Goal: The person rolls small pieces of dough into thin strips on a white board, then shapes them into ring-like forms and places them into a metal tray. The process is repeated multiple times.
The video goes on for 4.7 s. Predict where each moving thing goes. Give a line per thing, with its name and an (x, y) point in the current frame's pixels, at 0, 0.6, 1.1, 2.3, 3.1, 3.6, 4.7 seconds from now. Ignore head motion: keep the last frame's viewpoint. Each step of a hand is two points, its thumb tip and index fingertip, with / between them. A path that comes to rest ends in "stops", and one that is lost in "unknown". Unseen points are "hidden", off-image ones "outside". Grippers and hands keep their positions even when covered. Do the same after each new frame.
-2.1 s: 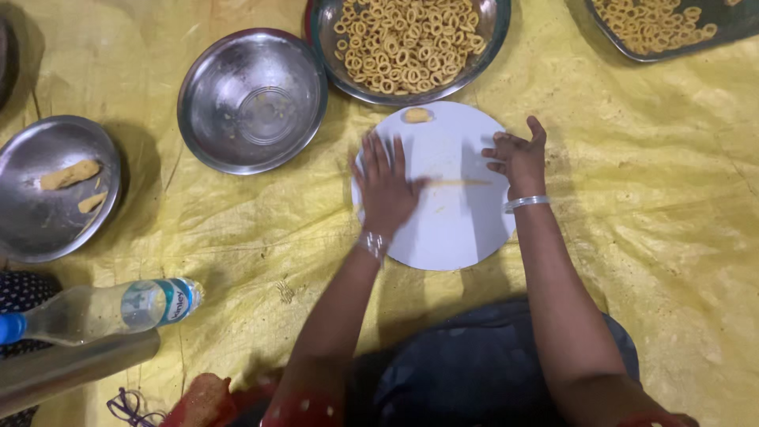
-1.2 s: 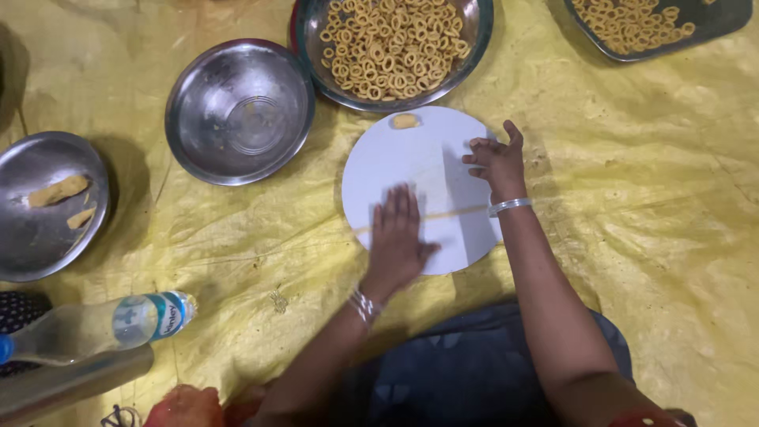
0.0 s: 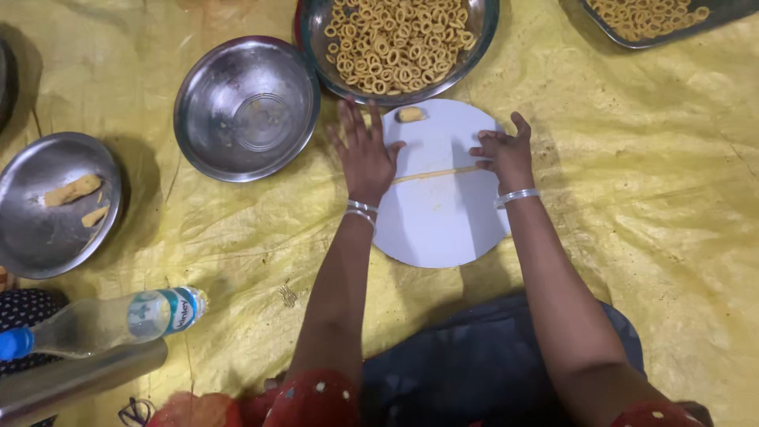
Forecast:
thin yellow dough strip: (425, 176) (424, 194) (425, 194) (432, 177) (433, 178) (408, 171) (410, 184)
left hand: (405, 140)/(369, 100) (412, 173)/(393, 135) (357, 202)/(351, 193) (368, 146)/(368, 125) (398, 138)/(389, 113) (367, 159)/(354, 139) (386, 167)/(365, 136)
right hand: (483, 136)/(518, 117) (480, 138)/(515, 118) (483, 134)/(516, 115) (485, 137)/(512, 112) (480, 138)/(488, 118) (477, 136)/(486, 114) (400, 234)/(430, 192)

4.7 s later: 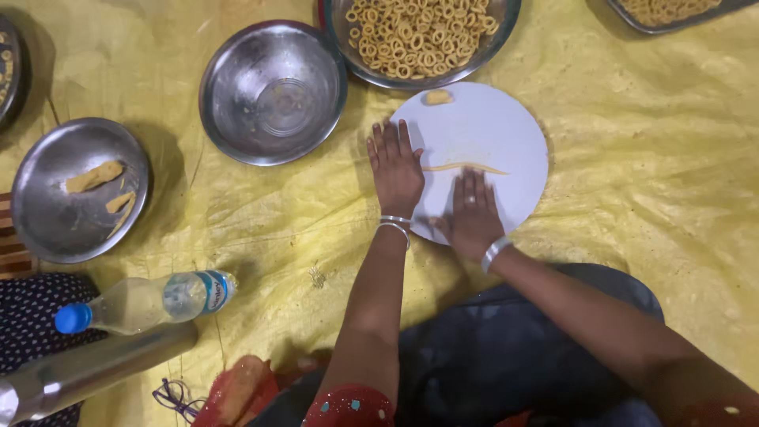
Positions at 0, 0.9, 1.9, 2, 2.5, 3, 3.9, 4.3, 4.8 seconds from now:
thin yellow dough strip: (444, 167) (438, 165) (445, 159) (443, 156) (453, 156) (448, 158) (436, 137) (438, 153) (432, 149)
left hand: (420, 151)/(399, 121) (403, 157)/(393, 120) (419, 150)/(398, 119) (430, 156)/(409, 120) (447, 179)/(446, 146) (440, 171)/(435, 140) (429, 156)/(423, 117) (427, 156)/(419, 118) (425, 150)/(412, 116)
right hand: (434, 216)/(462, 174) (425, 211)/(439, 164) (436, 214)/(464, 165) (441, 203)/(473, 154) (451, 198)/(475, 157) (451, 214)/(478, 163) (428, 179)/(441, 126) (436, 185)/(450, 131) (427, 191)/(435, 134)

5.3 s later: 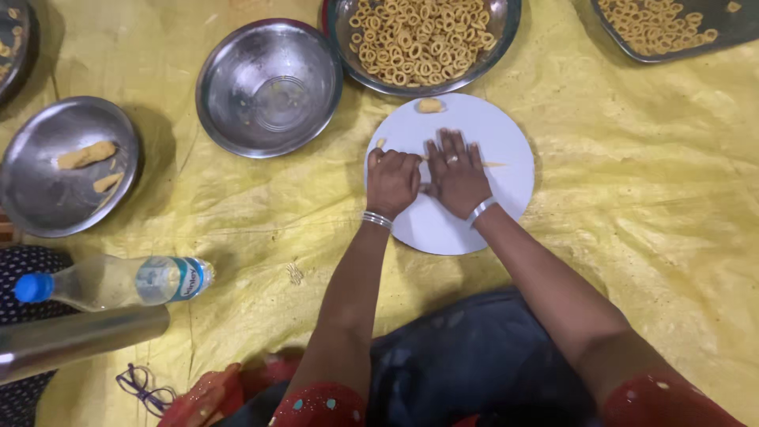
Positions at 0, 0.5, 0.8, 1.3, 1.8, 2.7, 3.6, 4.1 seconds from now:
thin yellow dough strip: (426, 158) (426, 161) (433, 178) (433, 183) (436, 180) (434, 164) (470, 194) (464, 207)
left hand: (417, 168)/(419, 165) (415, 162)/(419, 153) (416, 164)/(417, 146) (417, 164)/(416, 143) (418, 166)/(417, 144) (421, 164)/(416, 135) (416, 160)/(406, 131) (416, 159)/(406, 130)
right hand: (421, 190)/(430, 140) (416, 195)/(433, 144) (421, 223)/(451, 172) (416, 230)/(449, 183) (437, 224)/(476, 178) (427, 197)/(447, 147) (412, 240)/(427, 186) (407, 251)/(431, 201)

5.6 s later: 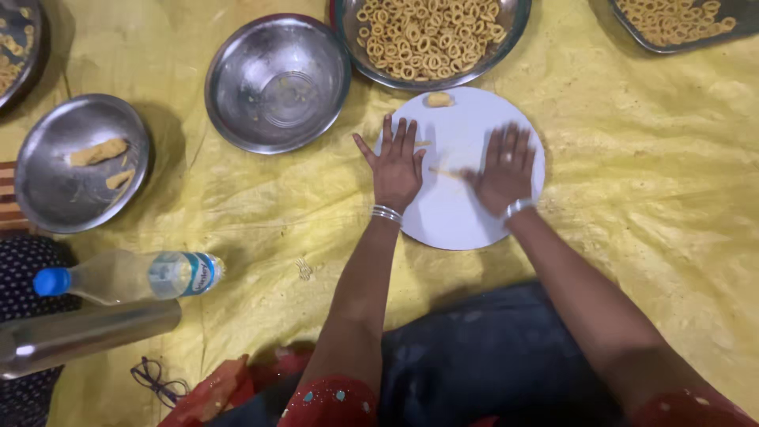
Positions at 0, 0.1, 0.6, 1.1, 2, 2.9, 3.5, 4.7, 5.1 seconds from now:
thin yellow dough strip: (460, 174) (455, 181) (452, 189) (445, 179) (475, 193) (480, 187) (493, 184) (460, 175) (468, 161)
left hand: (423, 149)/(414, 122) (423, 147)/(414, 119) (425, 147)/(414, 119) (421, 145)/(417, 116) (487, 205)/(472, 154) (478, 185)/(469, 131) (490, 177)/(482, 125) (457, 194)/(466, 188) (458, 158)/(456, 147)
right hand: (463, 170)/(501, 130) (462, 175)/(500, 136) (436, 201)/(474, 160) (434, 192)/(468, 148) (515, 123)/(562, 93) (542, 112)/(592, 88) (529, 115)/(577, 89) (472, 162)/(469, 153) (487, 156)/(482, 148)

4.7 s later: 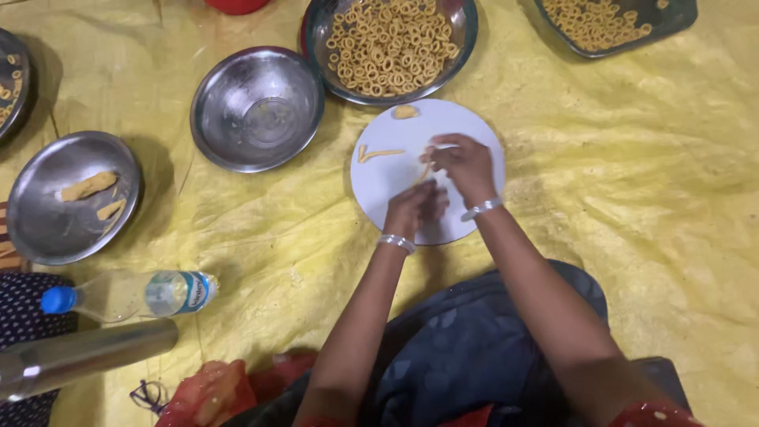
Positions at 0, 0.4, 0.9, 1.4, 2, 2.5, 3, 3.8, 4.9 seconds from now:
thin yellow dough strip: (426, 171) (432, 159) (428, 151) (435, 152) (438, 156) (437, 165) (445, 151) (441, 155) (434, 159)
small dough ring: hidden hidden hidden hidden (438, 159) (435, 168) (420, 148) hidden hidden
left hand: (426, 189)/(434, 184) (423, 159)/(421, 149) (421, 149)/(417, 143) (428, 141)/(432, 147) (435, 148)/(432, 150) (433, 156)/(421, 143) (419, 140)/(414, 126) (441, 171)/(443, 176) (431, 160)/(422, 146)
right hand: (433, 157)/(429, 149) (447, 153)/(443, 147) (441, 146)/(437, 141) (445, 146)/(445, 135) (442, 150)/(445, 137) (439, 156)/(434, 156) (448, 146)/(445, 149) (448, 145)/(444, 138) (434, 158)/(438, 141)

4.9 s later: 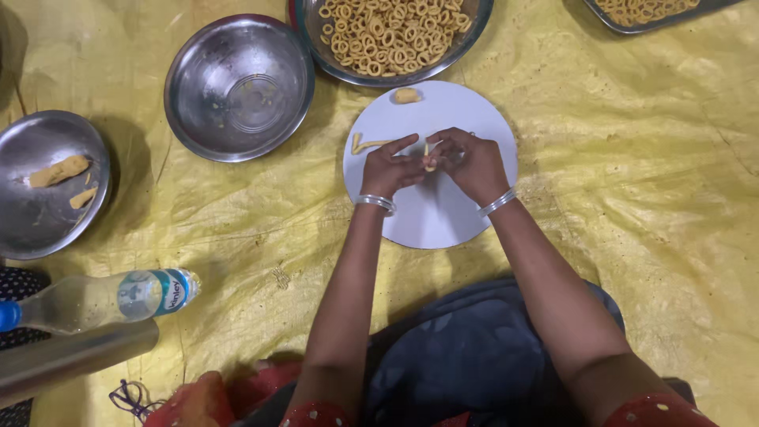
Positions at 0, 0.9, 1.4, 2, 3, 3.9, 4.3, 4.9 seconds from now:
thin yellow dough strip: (428, 160) (423, 184) (408, 59) hidden hidden hidden hidden hidden
short yellow dough strip: (372, 144) (372, 144) (372, 144) (394, 138) (419, 178) (422, 179) (422, 179) (416, 176)
left hand: (425, 160)/(416, 140) (421, 179)/(414, 148) (403, 61)/(406, 51) (385, 137)/(389, 114) (401, 164)/(394, 149) (402, 160)/(408, 157) (401, 142)/(414, 125) (387, 175)/(387, 171)
right hand: (428, 161)/(433, 142) (430, 174)/(428, 170) (457, 142)/(455, 145) (460, 140)/(454, 142) (445, 164)/(445, 155) (475, 158)/(452, 153) (483, 144)/(468, 136) (453, 174)/(452, 171)

